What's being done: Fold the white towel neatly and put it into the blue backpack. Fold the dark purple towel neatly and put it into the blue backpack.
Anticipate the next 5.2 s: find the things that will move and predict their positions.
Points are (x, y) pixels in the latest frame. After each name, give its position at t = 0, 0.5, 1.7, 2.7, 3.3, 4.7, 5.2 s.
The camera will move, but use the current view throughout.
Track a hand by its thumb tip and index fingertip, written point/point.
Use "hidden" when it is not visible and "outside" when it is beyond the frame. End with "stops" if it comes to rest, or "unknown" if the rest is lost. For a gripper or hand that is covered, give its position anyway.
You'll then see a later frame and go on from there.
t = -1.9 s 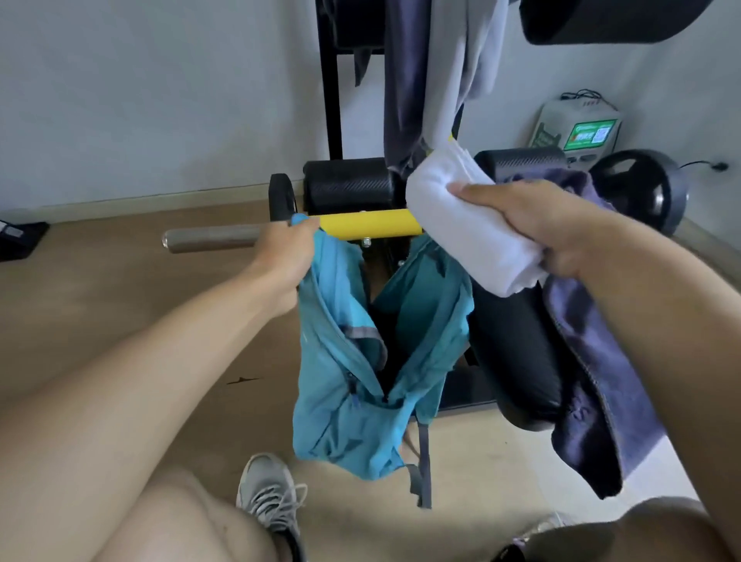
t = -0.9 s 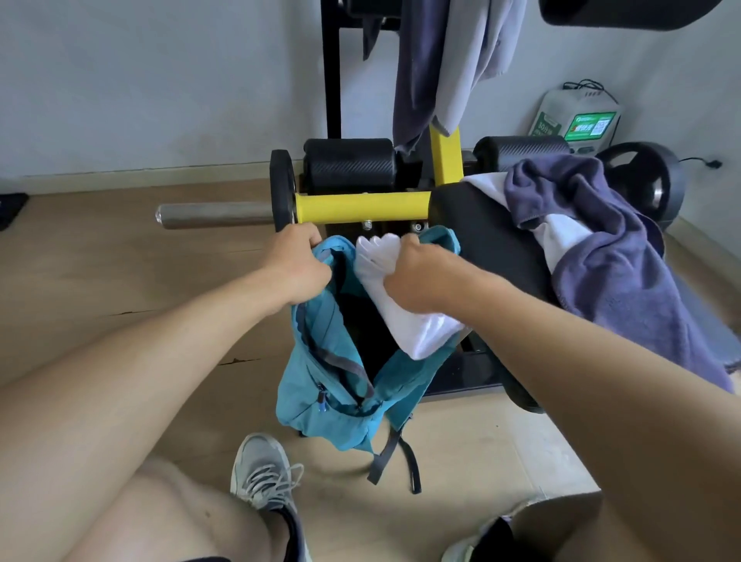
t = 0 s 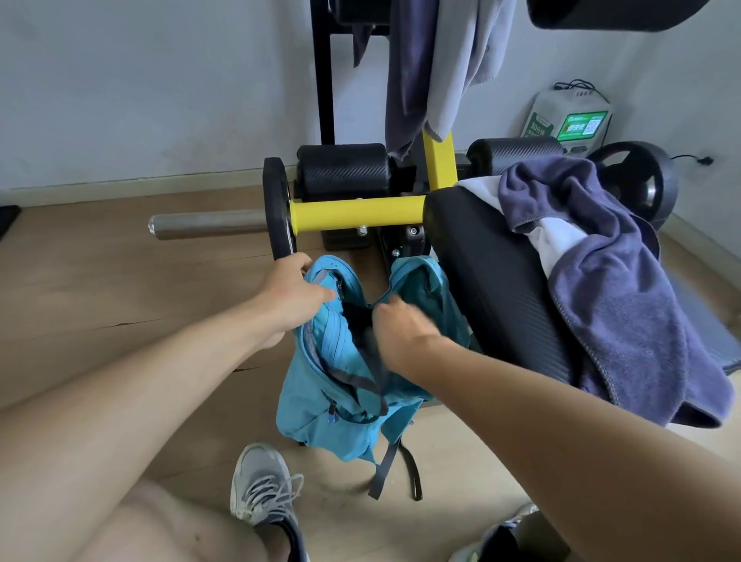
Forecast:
folded white towel: (372, 337) (374, 355) hidden hidden hidden hidden hidden
blue backpack: (357, 369) (362, 365) (390, 361) (388, 351) (391, 357) (419, 368) (419, 368)
dark purple towel: (610, 290) (610, 290) (610, 290) (610, 290) (615, 303) (679, 287) (544, 290)
left hand: (334, 292)/(321, 274) (332, 284)/(308, 264) (416, 272)/(390, 278) (442, 278)/(429, 280) (445, 261)/(443, 256) (504, 153)/(558, 167) (494, 190)/(494, 212)
right hand: (391, 326)/(384, 316) (440, 244)/(429, 243) (436, 249)/(440, 223) (488, 244)/(491, 221) (549, 225)/(581, 197) (567, 152)/(522, 204) (536, 162)/(543, 178)

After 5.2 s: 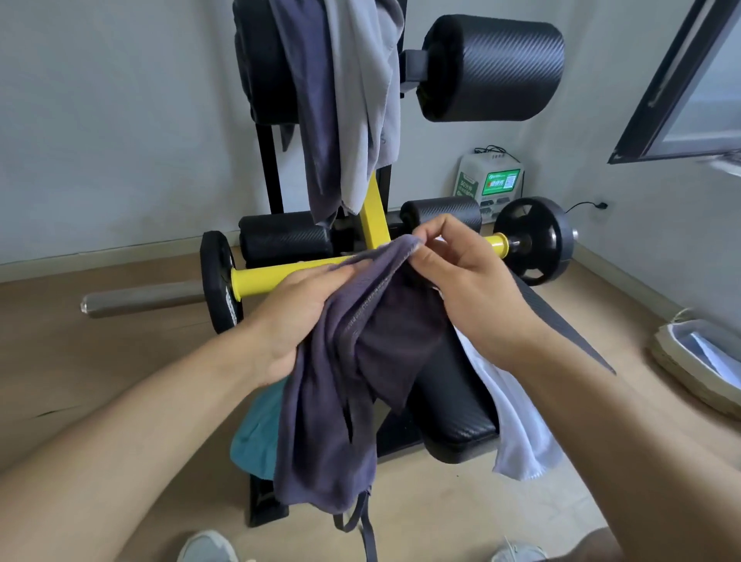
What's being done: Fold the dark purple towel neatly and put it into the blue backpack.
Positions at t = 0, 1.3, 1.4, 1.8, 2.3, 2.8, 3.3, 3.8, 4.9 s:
dark purple towel: (353, 365) hidden (337, 377) (348, 398) (342, 417) (280, 363) (321, 372) (343, 408) (284, 398)
left hand: (373, 267)/(384, 281) (332, 223)/(335, 261) (288, 200)/(304, 229) (320, 233)/(301, 213) (382, 261)/(379, 292) (235, 206)/(249, 205) (193, 224)/(193, 225) (386, 299)/(353, 281) (324, 255)/(329, 285)
right hand: (405, 241)/(411, 254) (358, 283)/(367, 293) (361, 324)/(373, 325) (390, 292)/(392, 294) (383, 253)/(383, 289) (340, 344)/(355, 333) (379, 339)/(368, 339) (385, 295)/(357, 293) (368, 315)/(344, 292)

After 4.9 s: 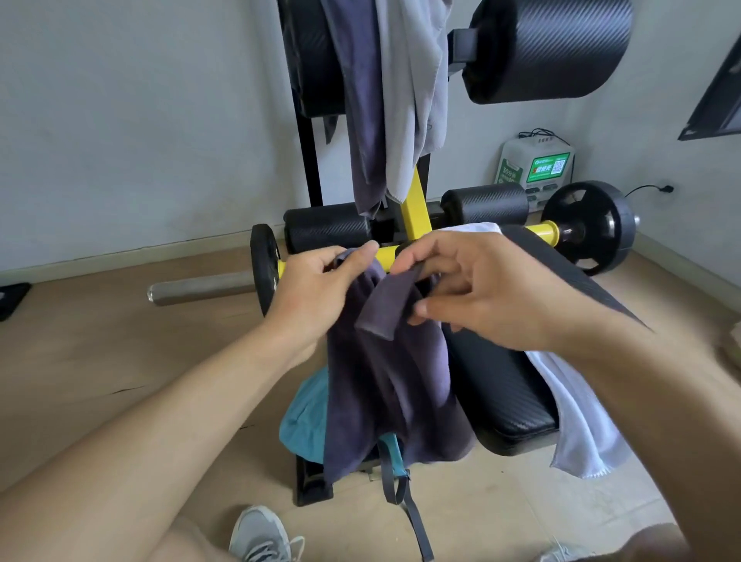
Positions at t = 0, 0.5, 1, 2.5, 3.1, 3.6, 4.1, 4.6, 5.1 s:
dark purple towel: (388, 365) (407, 372) (421, 366) (426, 371) (361, 352) (364, 344) (382, 359) (390, 367) (397, 373)
left hand: (375, 243)/(379, 272) (385, 247)/(400, 279) (383, 258)/(410, 265) (404, 263)/(414, 276) (247, 235)/(256, 253) (261, 223)/(269, 246) (271, 228)/(275, 254) (384, 253)/(393, 262) (384, 249)/(398, 270)
right hand: (421, 302)/(398, 278) (406, 267)/(426, 265) (406, 262)/(411, 267) (405, 284)/(423, 273) (413, 314)/(432, 294) (429, 336)/(446, 321) (423, 317)/(440, 311) (393, 291)/(401, 290) (401, 271)/(419, 276)

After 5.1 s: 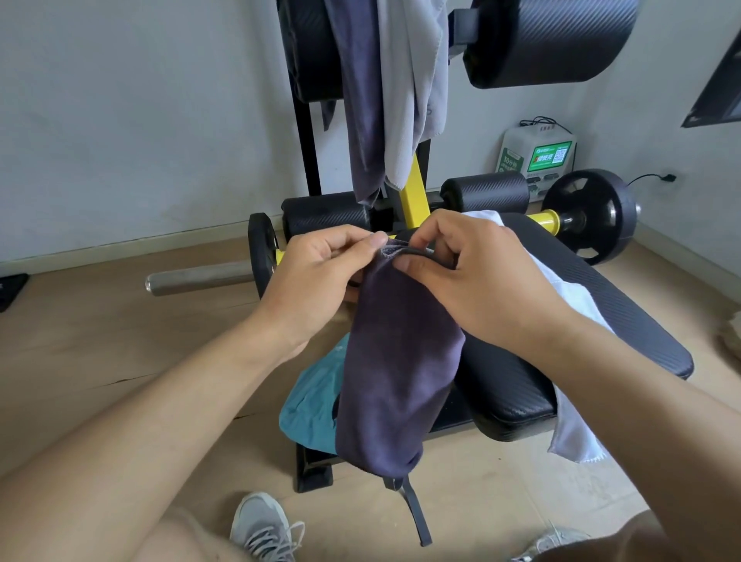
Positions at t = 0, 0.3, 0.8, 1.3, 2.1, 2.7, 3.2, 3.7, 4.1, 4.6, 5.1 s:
dark purple towel: (396, 359) (404, 351) (391, 340) (440, 343) (431, 314) (376, 352) (384, 359) (387, 327) (391, 365) (393, 346) (397, 347)
left hand: (382, 234)/(396, 255) (388, 244)/(388, 245) (384, 251)/(384, 254) (401, 389)/(416, 358) (343, 265)/(339, 285) (370, 224)/(380, 276) (375, 258)/(382, 273) (335, 271)/(357, 260) (412, 329)/(409, 294) (398, 283)/(408, 275) (385, 275)/(405, 283)
right hand: (399, 257)/(418, 261) (399, 261)/(440, 270) (392, 284)/(413, 236) (421, 237)/(423, 245) (492, 224)/(496, 236) (372, 262)/(389, 273) (338, 334)/(369, 280) (412, 291)/(406, 253) (378, 302)/(406, 249) (402, 273)/(406, 264) (400, 268)/(399, 269)

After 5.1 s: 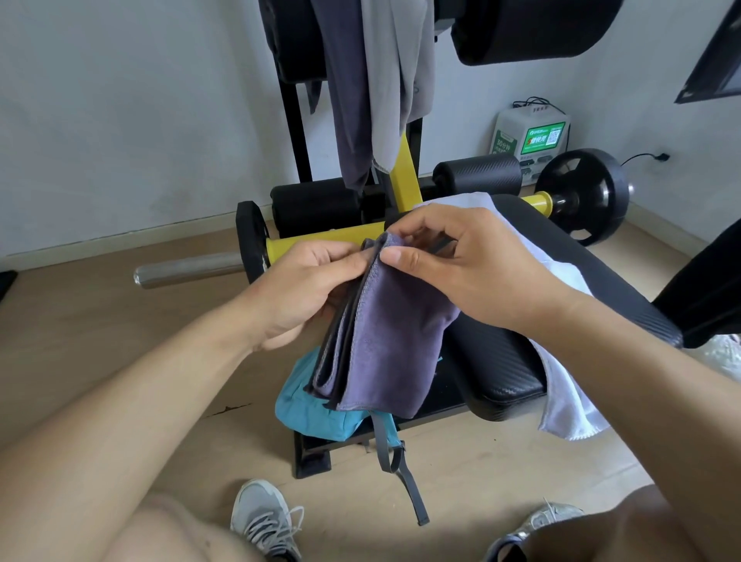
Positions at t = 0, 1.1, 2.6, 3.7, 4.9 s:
dark purple towel: (384, 330) (369, 306) (383, 266) (432, 287) (471, 278)
left hand: (370, 257)/(392, 265) (356, 238)/(365, 229) (351, 265)/(357, 238) (383, 288)/(386, 251) (426, 285)/(432, 246)
right hand: (385, 250)/(384, 251) (400, 304)/(401, 267) (410, 258)/(399, 249) (497, 272)/(458, 269) (544, 263)/(499, 291)

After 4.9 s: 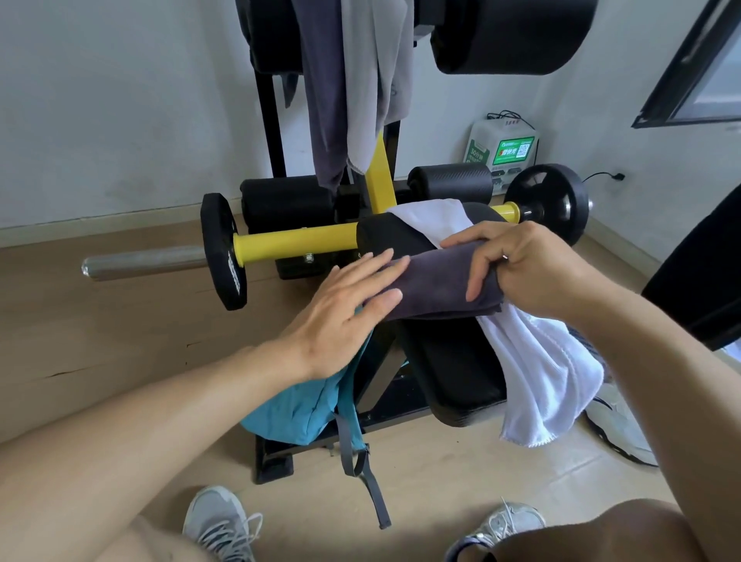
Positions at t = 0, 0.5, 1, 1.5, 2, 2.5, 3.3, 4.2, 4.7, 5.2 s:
blue backpack: (303, 403) (303, 403) (303, 403) (303, 403) (303, 403) (303, 403) (271, 352) (272, 373) (253, 407) (227, 364)
dark purple towel: (440, 284) (427, 291) (414, 290) (399, 304) (310, 358) (332, 324) (248, 416) (288, 453) (325, 346) (252, 293)
left hand: (395, 290)/(403, 251) (394, 296)/(405, 250) (385, 302)/(373, 271) (367, 299)/(364, 277) (296, 282)/(291, 294) (298, 309)/(288, 305) (247, 297)/(240, 324) (284, 303)/(251, 316) (258, 365)/(230, 358) (158, 245)/(161, 269)
right hand: (510, 273)/(466, 299) (425, 282)/(425, 260) (405, 308)/(392, 229) (383, 305)/(368, 233) (301, 353)/(288, 301) (328, 311)/(355, 321) (273, 416)/(279, 414) (286, 441)/(304, 413) (323, 336)/(301, 343) (252, 290)/(252, 282)

